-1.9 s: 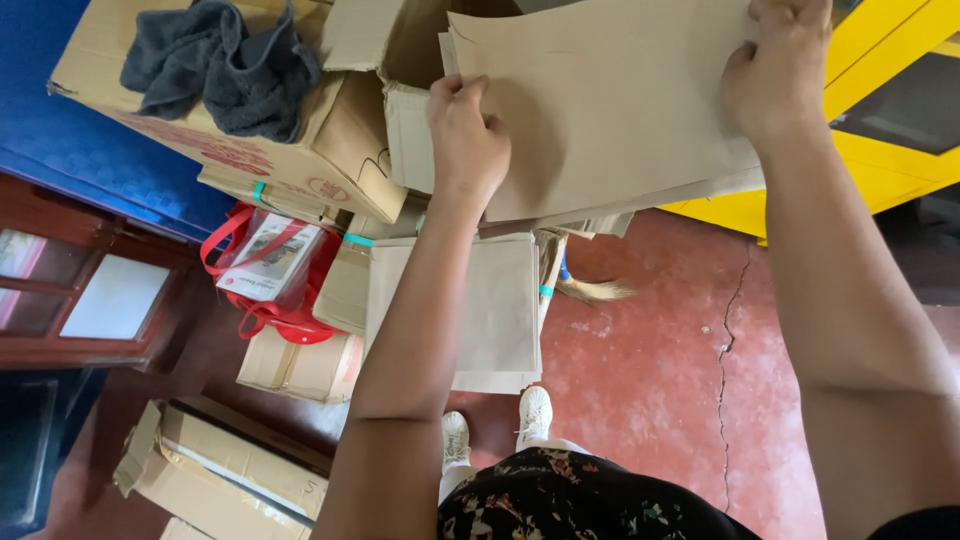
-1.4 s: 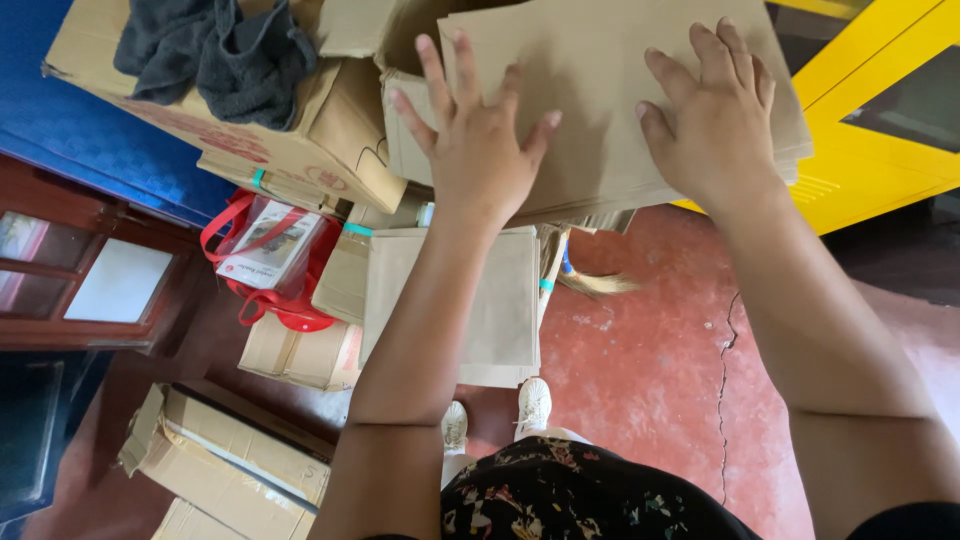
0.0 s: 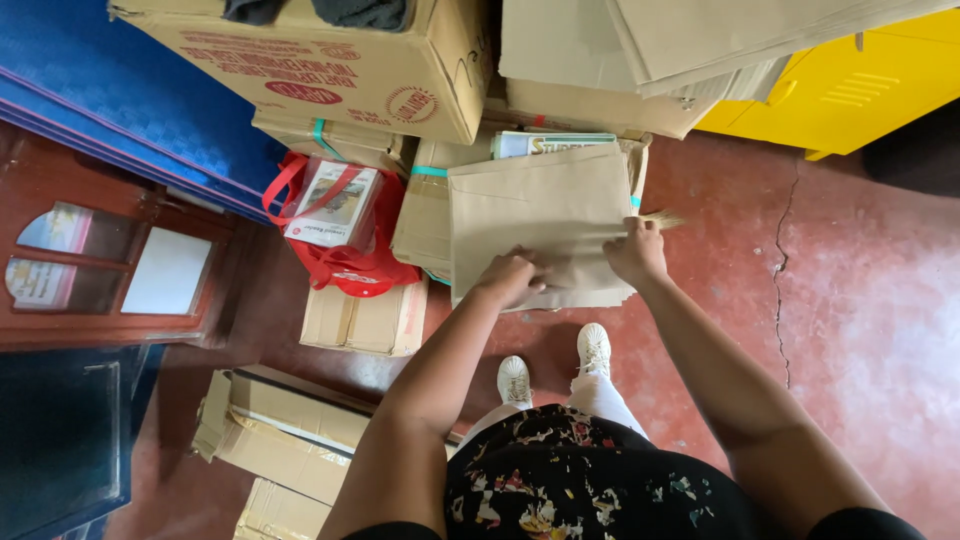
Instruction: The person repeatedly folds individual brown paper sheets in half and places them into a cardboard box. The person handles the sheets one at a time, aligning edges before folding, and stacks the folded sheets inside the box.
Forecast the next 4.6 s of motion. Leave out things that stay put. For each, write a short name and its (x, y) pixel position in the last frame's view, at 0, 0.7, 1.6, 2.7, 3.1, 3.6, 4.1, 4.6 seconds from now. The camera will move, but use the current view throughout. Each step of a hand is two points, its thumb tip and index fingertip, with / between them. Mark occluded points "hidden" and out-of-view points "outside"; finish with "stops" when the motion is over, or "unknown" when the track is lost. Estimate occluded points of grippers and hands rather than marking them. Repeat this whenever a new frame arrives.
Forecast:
brown paper envelope: (540, 222) (530, 213) outside (774, 11) stops
brown paper envelope: hidden (567, 260) (567, 260) (567, 260) (567, 260) (548, 229) (539, 239) (604, 155)
left hand: (546, 285)/(547, 273) (447, 233)/(443, 234) outside (525, 162)/(485, 141) (495, 255)/(461, 243) (468, 252)/(458, 242) (462, 263)/(459, 254) (443, 212)/(445, 188)
right hand: (605, 248)/(625, 222) (637, 215)/(637, 210) outside (664, 225)/(656, 215) (605, 251)/(631, 210) (602, 256)/(626, 215) (629, 248)/(636, 221) (806, 162)/(818, 171)

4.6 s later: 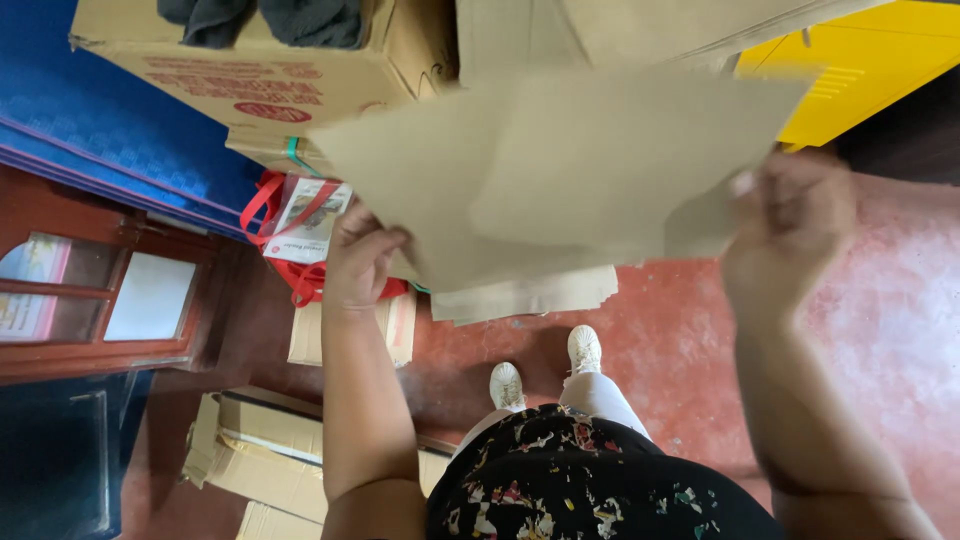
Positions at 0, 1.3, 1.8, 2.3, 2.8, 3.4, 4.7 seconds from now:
brown paper envelope: (555, 172) outside (747, 14) (747, 14) (747, 14) (747, 14) hidden
brown paper envelope: (525, 291) (525, 291) (525, 291) (525, 291) (532, 241) (535, 225) outside
left hand: (402, 235)/(401, 211) (767, 28)/outside (636, 27)/outside (521, 272)/(486, 229) (512, 315)/(523, 259) (472, 201)/(482, 196) (555, 18)/outside
right hand: (752, 173)/(764, 182) outside (876, 62)/(868, 22) (584, 295)/(582, 247) (577, 315)/(567, 260) (628, 217)/(635, 215) outside

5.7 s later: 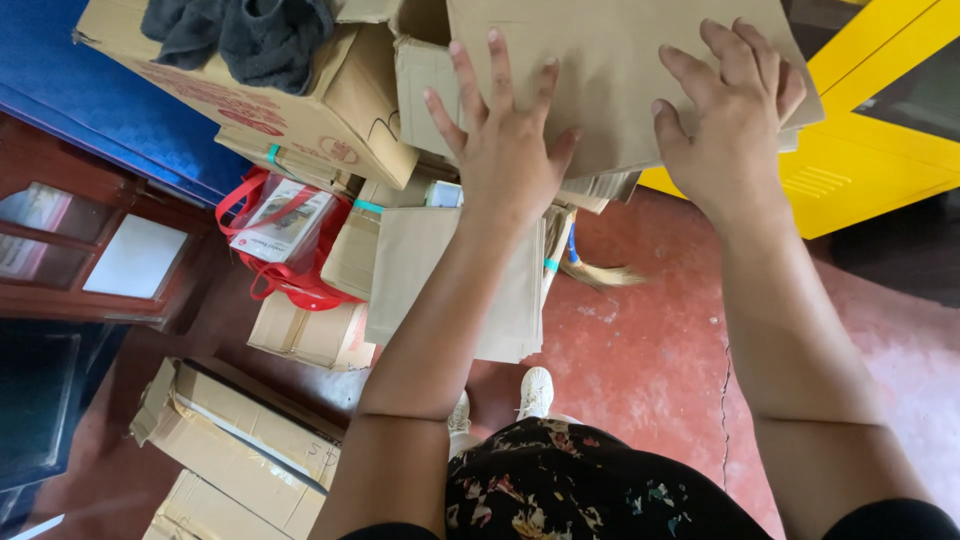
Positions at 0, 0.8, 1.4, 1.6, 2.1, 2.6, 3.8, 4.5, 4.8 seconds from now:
brown paper envelope: (427, 278) (427, 278) (433, 256) (421, 251) (431, 263) (441, 256) (448, 159) (616, 68) (613, 72)
left hand: (576, 136)/(554, 65) (454, 343)/(461, 289) (442, 294)/(442, 295) (424, 256)/(422, 259) (421, 254)/(423, 239) (427, 230)/(430, 225) (310, 178)/(278, 144) (504, 125)/(489, 75) (501, 138)/(490, 91)
right hand: (658, 111)/(664, 56) (491, 346)/(491, 305) (494, 326)/(509, 270) (524, 295)/(533, 263) (529, 266)/(536, 262) (533, 263)/(538, 263) (625, 191)/(661, 186) outside (755, 10)/outside

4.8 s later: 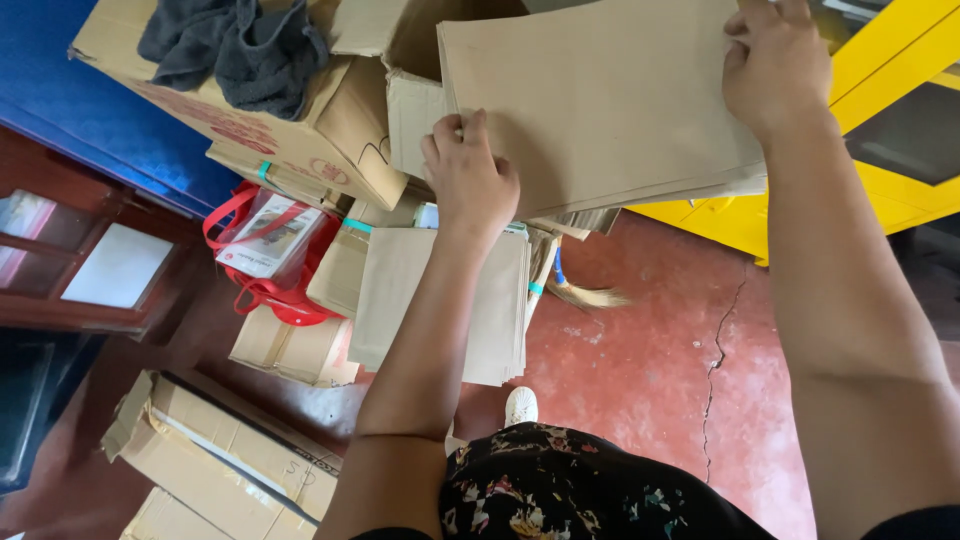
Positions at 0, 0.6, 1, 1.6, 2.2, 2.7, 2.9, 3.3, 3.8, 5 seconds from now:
brown paper envelope: (603, 102) (592, 145) (592, 145) (592, 145) (592, 145) (592, 145) (592, 145) hidden hidden hidden
brown paper envelope: (480, 306) (480, 306) (480, 306) (480, 306) (440, 275) (430, 273) (464, 256) (555, 143) (620, 90) (588, 154)
left hand: (492, 163)/(482, 117) (529, 161)/(467, 97) (443, 280)/(424, 237) (439, 355)/(459, 314) (390, 271)/(403, 266) (320, 247)/(272, 200) (328, 244)/(333, 223) (421, 187)/(365, 121) (483, 135)/(492, 101) (444, 355)/(449, 296)
right hand: (741, 47)/(734, 26) (599, 173)/(607, 115) (499, 320)/(489, 305) (469, 368)/(475, 318) (497, 300)/(498, 284) (556, 262)/(578, 241) (593, 235)/(607, 228) (730, 181)/(740, 137) (798, 89)/(785, 40) (482, 359)/(480, 299)

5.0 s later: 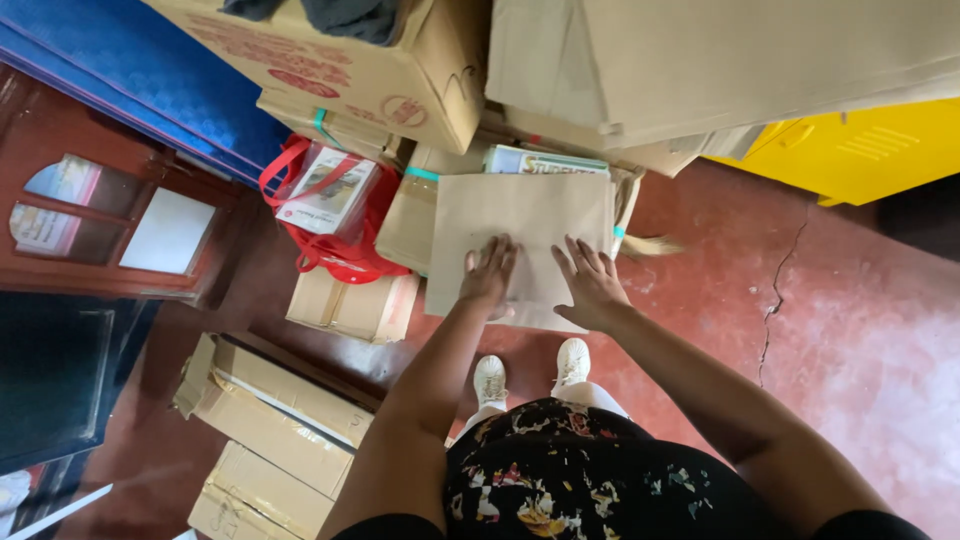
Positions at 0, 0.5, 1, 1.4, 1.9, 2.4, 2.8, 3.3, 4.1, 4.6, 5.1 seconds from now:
brown paper envelope: (522, 247) (518, 242) (524, 230) (545, 190) (643, 71) outside (725, 62) stops
brown paper envelope: hidden hidden (534, 264) (534, 264) (534, 264) (534, 264) (534, 264) (534, 264) (521, 237) (521, 227) (508, 215)
left hand: (511, 311)/(515, 247) (500, 305)/(520, 268) (478, 216)/(481, 213) (383, 213)/(370, 138) (483, 129)/(456, 87) (606, 58)/outside (679, 61)/outside (587, 200)/(588, 182) (504, 303)/(522, 257) (491, 231)/(498, 238) (371, 193)/(284, 133)
right hand: (559, 313)/(556, 249) (545, 321)/(548, 260) (600, 237)/(603, 224) (707, 174)/(718, 168) (821, 144)/(870, 71) outside (866, 53)/outside (634, 248)/(631, 222) (557, 310)/(556, 247) (568, 252)/(573, 223) (633, 228)/(640, 217)

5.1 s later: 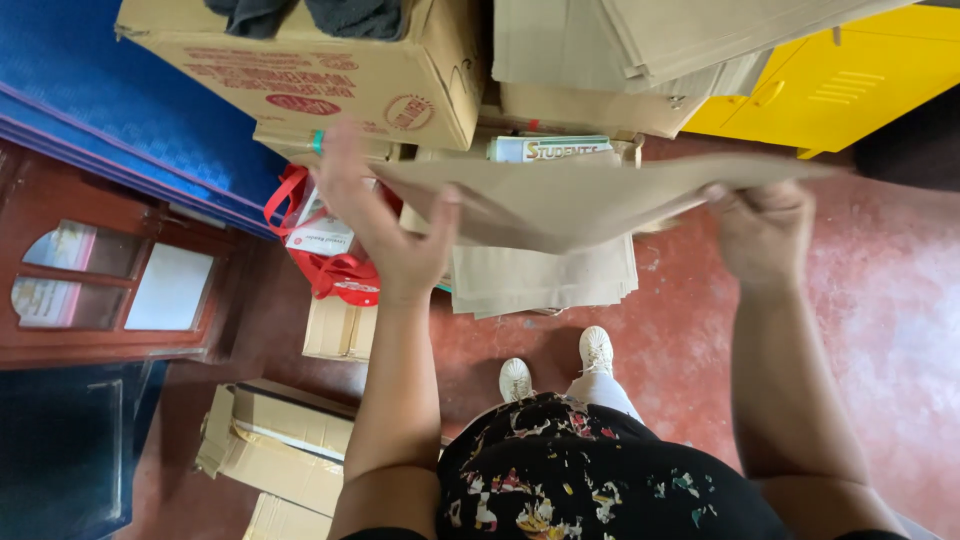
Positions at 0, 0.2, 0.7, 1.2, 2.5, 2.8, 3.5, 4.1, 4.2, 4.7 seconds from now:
brown paper envelope: (570, 198) (619, 134) outside outside (735, 47) (735, 47) (735, 47) hidden hidden hidden
brown paper envelope: (540, 276) (540, 276) (540, 276) (540, 276) (540, 276) (568, 211) (569, 208) (662, 82) (726, 35) outside
left hand: (451, 187)/(356, 133) (485, 197)/(478, 183) (602, 45)/outside outside (541, 284)/(548, 246) (539, 307)/(547, 263) (486, 227)/(488, 208) (486, 136)/(476, 128) (512, 98)/(504, 105) outside
right hand: (709, 189)/(715, 177) (791, 124)/(807, 139) outside outside (587, 299)/(586, 237) (584, 307)/(578, 243) (683, 210)/(689, 198) (777, 174)/(800, 122) (835, 143)/(895, 79) outside

